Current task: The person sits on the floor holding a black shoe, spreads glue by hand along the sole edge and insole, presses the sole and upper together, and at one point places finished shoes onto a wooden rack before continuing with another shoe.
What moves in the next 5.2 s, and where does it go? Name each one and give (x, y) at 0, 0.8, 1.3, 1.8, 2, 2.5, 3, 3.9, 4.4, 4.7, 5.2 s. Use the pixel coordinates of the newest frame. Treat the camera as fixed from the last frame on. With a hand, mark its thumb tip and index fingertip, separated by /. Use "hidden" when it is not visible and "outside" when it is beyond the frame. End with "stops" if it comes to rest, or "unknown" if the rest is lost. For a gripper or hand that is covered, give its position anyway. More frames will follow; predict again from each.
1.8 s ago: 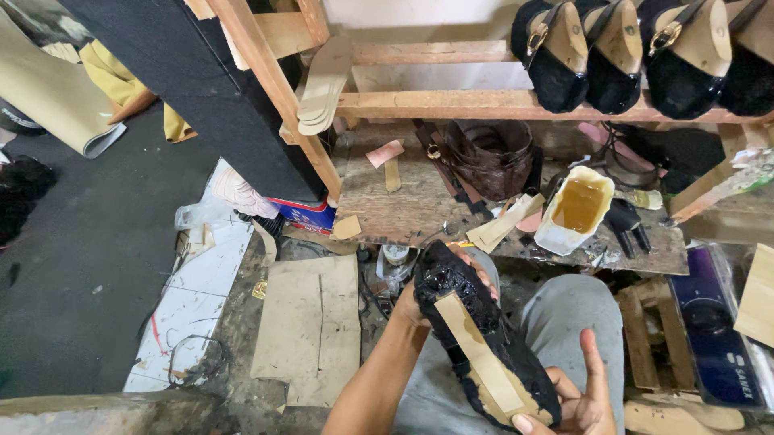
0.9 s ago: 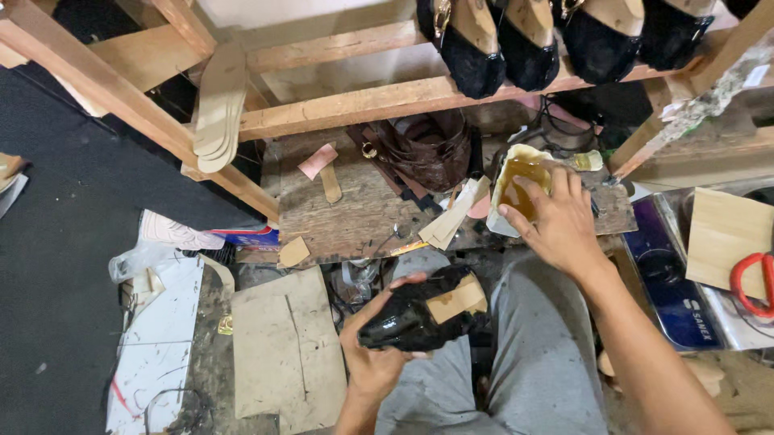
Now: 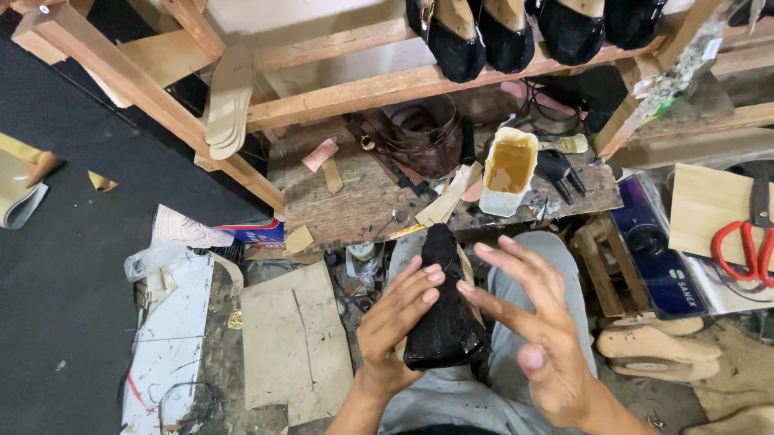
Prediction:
black shoe with gold buckle on a wooden last: (445, 304) (438, 332) (438, 332) (450, 348) (448, 351) (447, 352) (450, 353) (436, 348) (442, 345) stops
left hand: (450, 323)/(436, 289) (454, 367)/(427, 293) (437, 359)/(425, 300) (434, 338)/(427, 308) (424, 338)/(426, 306) (416, 328)/(427, 296) (416, 323)/(430, 299) (394, 300)/(423, 282) (403, 305)/(415, 257) (397, 310)/(412, 256) (403, 309)/(410, 257)
right hand: (534, 350)/(468, 290) (512, 353)/(456, 302) (499, 373)/(449, 318) (480, 348)/(445, 295) (469, 344)/(443, 295) (467, 333)/(442, 291) (473, 331)/(446, 296) (503, 190)/(521, 184) (457, 329)/(439, 266) (467, 326)/(452, 269) (464, 330)/(448, 273)

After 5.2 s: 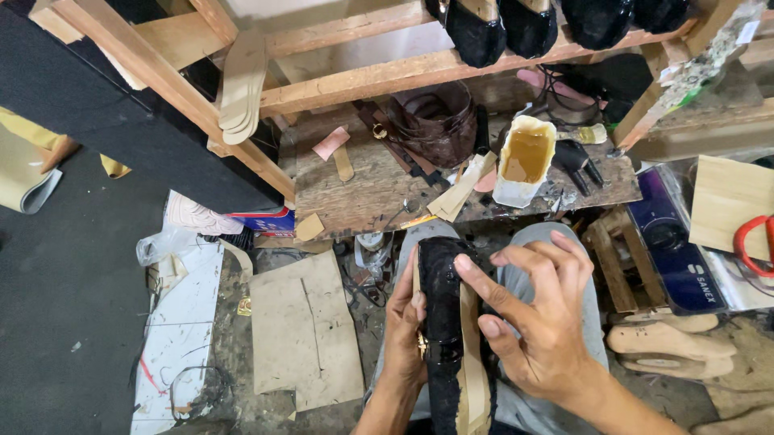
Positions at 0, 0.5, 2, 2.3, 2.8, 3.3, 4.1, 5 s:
left hand: (416, 298)/(422, 247) (415, 293)/(423, 249) (416, 294)/(432, 252) (419, 290)/(435, 253) (417, 291)/(433, 253) (425, 300)/(436, 259) (427, 303)/(433, 260) (431, 307)/(434, 261)
right hand: (480, 319)/(464, 262) (468, 314)/(458, 271) (474, 321)/(456, 279) (475, 327)/(465, 287) (479, 333)/(463, 297) (486, 319)/(471, 290) (489, 328)/(474, 293) (497, 311)/(490, 279)

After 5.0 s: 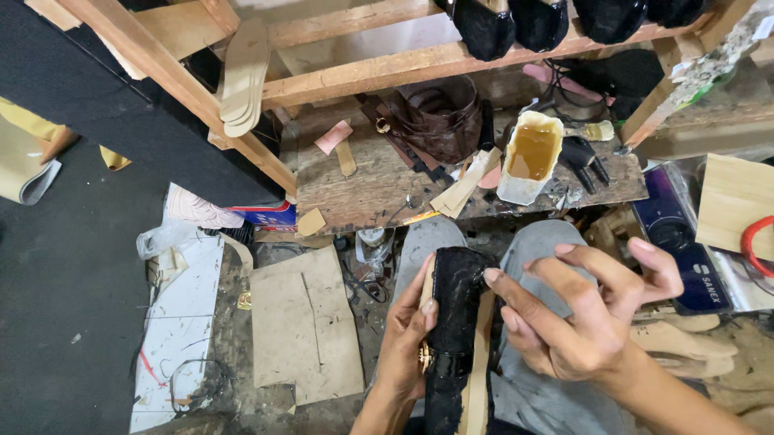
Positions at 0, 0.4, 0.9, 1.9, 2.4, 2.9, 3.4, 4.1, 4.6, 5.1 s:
black shoe with gold buckle on a wooden last: (458, 346) (456, 347) (455, 347) (436, 340) (430, 329) (427, 321) (450, 322) (451, 330) stops
left hand: (435, 304)/(438, 258) (432, 305)/(432, 258) (428, 306)/(433, 260) (400, 300)/(432, 276) (396, 283)/(445, 283) (388, 283)/(442, 279) (418, 291)/(438, 257) (420, 301)/(433, 257) (419, 295)/(434, 256) (420, 302)/(432, 258)
right hand: (503, 309)/(496, 277) (500, 313)/(488, 285) (494, 323)/(479, 287) (502, 369)/(476, 323) (609, 204)/(606, 166) (516, 191)/(528, 171) (518, 332)/(487, 276) (479, 330)/(471, 283) (485, 337)/(473, 291) (489, 339)/(473, 299)

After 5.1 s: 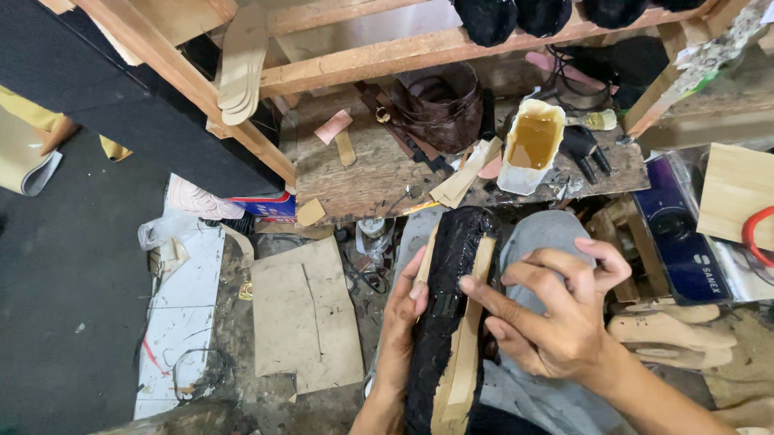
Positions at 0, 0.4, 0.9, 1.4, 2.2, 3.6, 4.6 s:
black shoe with gold buckle on a wooden last: (450, 321) (451, 325) (451, 327) (449, 317) (436, 306) (451, 315) (450, 315)
left hand: (419, 291)/(432, 248) (408, 294)/(434, 253) (415, 294)/(439, 256) (415, 285)/(434, 252) (394, 272)/(425, 246) (410, 291)/(431, 241) (411, 287)/(431, 248)
right hand: (488, 327)/(472, 287) (492, 321)/(475, 286) (495, 312)/(478, 276) (479, 323)/(463, 286) (517, 174)/(532, 166) (475, 340)/(467, 288) (472, 349)/(460, 306)

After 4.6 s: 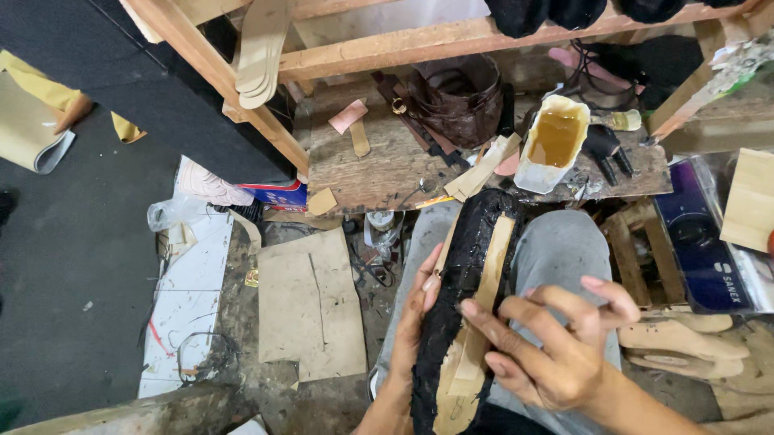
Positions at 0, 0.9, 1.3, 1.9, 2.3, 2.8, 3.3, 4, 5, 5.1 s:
black shoe with gold buckle on a wooden last: (463, 312) (464, 311) (464, 312) (466, 315) (467, 316) (447, 297) (442, 299) (469, 287) stops
left hand: (425, 281)/(445, 243) (421, 284)/(440, 241) (421, 288)/(440, 243) (426, 286)/(444, 245) (425, 288)/(445, 248) (410, 275)/(468, 273) (401, 285)/(439, 257) (433, 284)/(434, 234) stops
right hand: (486, 347)/(476, 303) (483, 361)/(474, 323) (487, 372)/(473, 333) (484, 347)/(477, 315) (489, 329)/(479, 299) (572, 166)/(567, 149) (544, 173)/(559, 170) (489, 364)/(478, 292) (488, 354)/(471, 307) (490, 353)/(475, 303)

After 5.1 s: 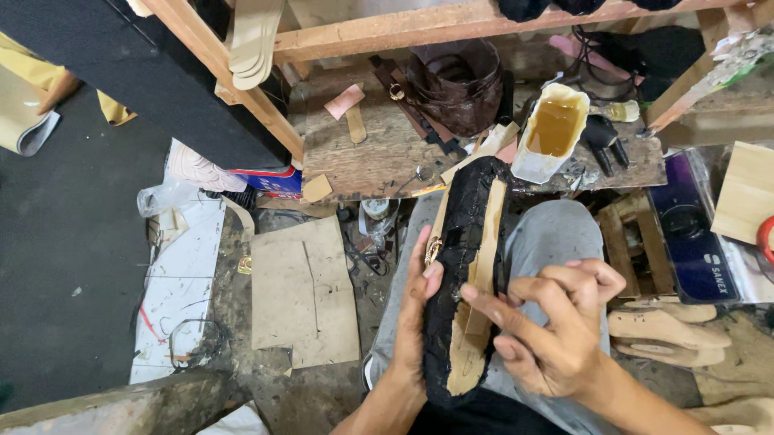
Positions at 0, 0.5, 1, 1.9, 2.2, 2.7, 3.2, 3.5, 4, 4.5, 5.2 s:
black shoe with gold buckle on a wooden last: (466, 279) (464, 282) (463, 284) (459, 282) (461, 283) (463, 284) (467, 287) (466, 288) (464, 286) (444, 263) (461, 263)
left hand: (426, 271)/(430, 226) (428, 270)/(433, 231) (428, 271)/(431, 233) (430, 273)/(423, 232) (429, 275)/(424, 233) (433, 275)/(428, 232) (432, 277)/(433, 234) (432, 281)/(434, 234) (426, 278)/(441, 234) (399, 260)/(432, 221) (419, 256)/(436, 220)
right hand: (486, 341)/(471, 291) (485, 358)/(467, 311) (481, 365)/(462, 327) (483, 347)/(467, 310) (488, 333)/(472, 300) (488, 328)/(473, 295) (493, 321)/(478, 288) (493, 317)/(478, 287) (493, 304)/(479, 274) (581, 156)/(580, 138) (537, 297)/(507, 263)

